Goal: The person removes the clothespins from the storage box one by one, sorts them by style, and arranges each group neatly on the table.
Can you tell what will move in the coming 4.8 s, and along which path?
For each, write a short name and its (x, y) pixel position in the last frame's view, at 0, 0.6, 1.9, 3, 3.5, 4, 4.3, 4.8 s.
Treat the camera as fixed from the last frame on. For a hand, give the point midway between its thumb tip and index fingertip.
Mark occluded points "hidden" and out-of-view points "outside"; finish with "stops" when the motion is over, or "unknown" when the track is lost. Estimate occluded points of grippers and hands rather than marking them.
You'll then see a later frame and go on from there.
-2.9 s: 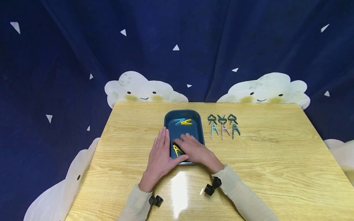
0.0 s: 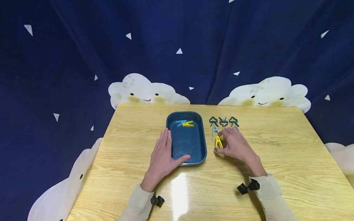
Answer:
yellow clothespin: (188, 124) (188, 124) (188, 124) (186, 138) (186, 142) (187, 149) stops
light blue clothespin: (181, 123) (181, 123) (181, 123) (180, 137) (180, 141) stops
right hand: (219, 142) (218, 145) (192, 129) (187, 135) (191, 144) (191, 153) (188, 149) (188, 149)

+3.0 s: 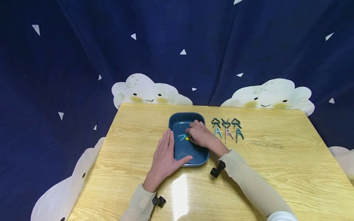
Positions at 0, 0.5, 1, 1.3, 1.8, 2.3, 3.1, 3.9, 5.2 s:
yellow clothespin: (189, 139) (188, 143) (189, 150) (189, 150) (188, 150) (188, 150) (188, 150) (190, 147) (231, 144)
right hand: (190, 136) (194, 145) (193, 154) (190, 150) (190, 150) (191, 150) (189, 149) (190, 148) (230, 145)

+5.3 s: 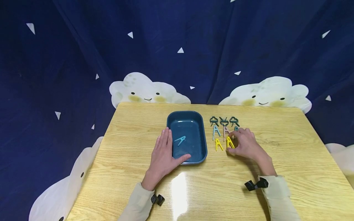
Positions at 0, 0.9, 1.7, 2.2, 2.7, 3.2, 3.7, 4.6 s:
right hand: (229, 143) (222, 140) (190, 143) (182, 142) (182, 145) (186, 147) (183, 142) (181, 145)

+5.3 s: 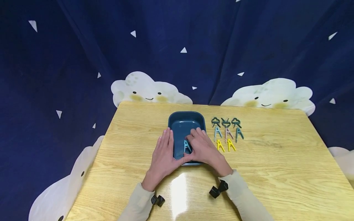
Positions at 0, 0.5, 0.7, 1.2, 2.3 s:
light blue clothespin: (187, 146) (207, 140) (222, 138) (244, 144) (242, 145)
right hand: (186, 147) (207, 141) (222, 139) (243, 144) (241, 143)

